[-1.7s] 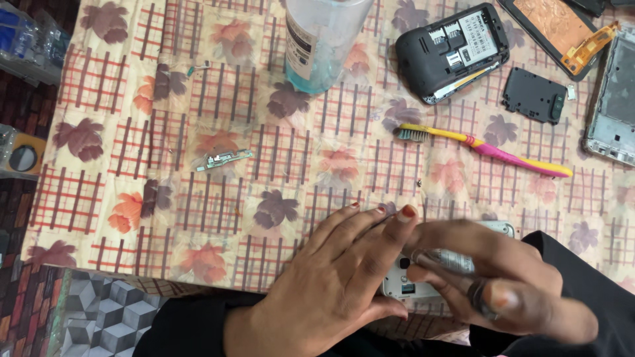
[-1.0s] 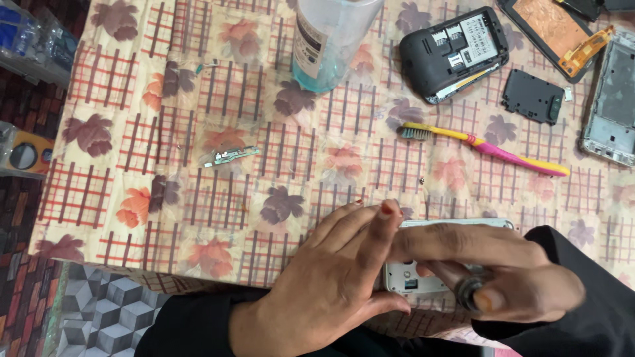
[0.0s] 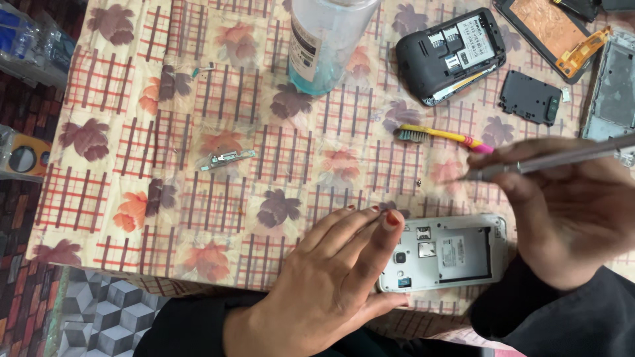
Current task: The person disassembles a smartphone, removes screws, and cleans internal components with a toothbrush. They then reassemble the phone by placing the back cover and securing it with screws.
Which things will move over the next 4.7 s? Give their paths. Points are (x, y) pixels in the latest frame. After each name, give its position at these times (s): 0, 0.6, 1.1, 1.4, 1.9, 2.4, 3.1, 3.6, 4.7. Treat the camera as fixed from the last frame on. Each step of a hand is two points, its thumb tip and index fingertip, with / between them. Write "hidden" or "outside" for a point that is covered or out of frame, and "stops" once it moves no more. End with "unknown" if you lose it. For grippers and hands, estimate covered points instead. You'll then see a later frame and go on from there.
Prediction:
silver precision screwdriver: (556, 161) (507, 172) (512, 182) (507, 179) (512, 182) (501, 253) (470, 285) (455, 299) (456, 304)
left hand: (404, 310)/(394, 213) (401, 315)/(400, 215) (391, 316)/(400, 211) (391, 316)/(401, 210) (392, 307)/(402, 209) (386, 272)/(405, 210) (393, 282)/(407, 207) (383, 323)/(400, 213) (384, 325)/(400, 213)
right hand: (492, 196)/(563, 150) (475, 187)/(598, 152) (478, 191)/(596, 171) (475, 191)/(593, 160) (475, 192)/(591, 176) (490, 274)/(458, 232) (531, 280)/(451, 276) (429, 300)/(415, 282) (418, 310)/(415, 284)

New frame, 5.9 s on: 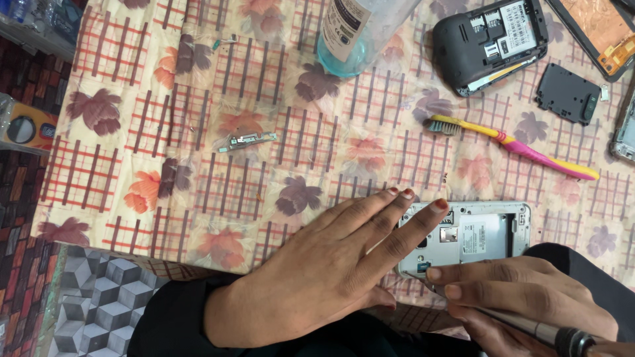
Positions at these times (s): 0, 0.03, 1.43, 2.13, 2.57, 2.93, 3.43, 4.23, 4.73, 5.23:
silver precision screwdriver: (501, 316) (501, 316) (492, 315) (477, 312) (487, 319) (486, 263) (548, 230) (584, 162) (532, 186) (540, 193)
white smartphone with back cover off: (462, 239) (462, 239) (462, 239) (462, 239) (462, 239) (462, 239) (468, 240) (354, 233) (347, 228) (349, 231)
left hand: (403, 318)/(433, 212) (403, 317)/(432, 212) (392, 264)/(426, 216) (395, 263)/(428, 198) (397, 267)/(430, 203) (384, 271)/(418, 219) (417, 323)/(437, 252) (291, 269)/(303, 225) (396, 280)/(412, 237) (390, 292)/(405, 235)
right hand: (450, 302)/(460, 282) (450, 303)/(460, 282) (446, 307)/(449, 286) (461, 317)/(455, 291) (455, 320)/(449, 280) (532, 262)/(437, 270) (506, 255)/(493, 215) (569, 170)/(553, 167) (500, 202)/(621, 168) (496, 204)/outside

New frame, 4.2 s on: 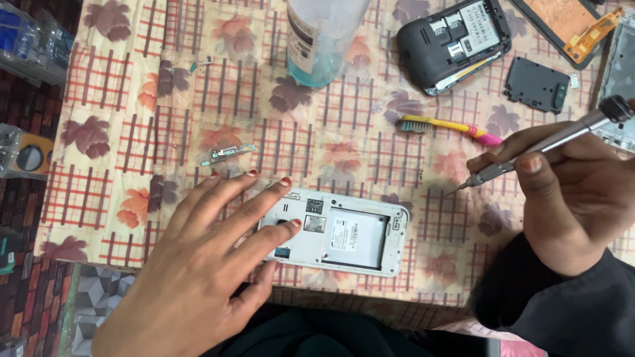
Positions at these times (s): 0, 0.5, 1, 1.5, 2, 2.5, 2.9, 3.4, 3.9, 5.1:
silver precision screwdriver: (541, 149) (498, 175) (505, 181) (504, 182) (511, 186) (513, 182) (457, 186) (429, 191) (442, 177) (455, 167)
white smartphone with back cover off: (335, 232) (330, 228) (332, 231) (332, 231) (332, 231) (332, 231) (334, 231) (350, 243) stops
left hand: (278, 269)/(287, 228) (380, 275)/(391, 232) (375, 287)/(383, 231) (381, 287)/(379, 230) (380, 286)/(379, 229) (381, 286)/(379, 228) (381, 286)/(381, 228) (396, 298)/(396, 241) (398, 299)/(396, 240) (402, 299)/(397, 242)
right hand: (527, 157)/(515, 155) (476, 194)/(566, 151) (472, 196)/(590, 183) (474, 196)/(563, 170) (470, 205)/(477, 192) (476, 193)/(523, 164) (439, 192)/(448, 167) (425, 198)/(429, 174) (433, 193)/(437, 168) (440, 180)/(443, 162)

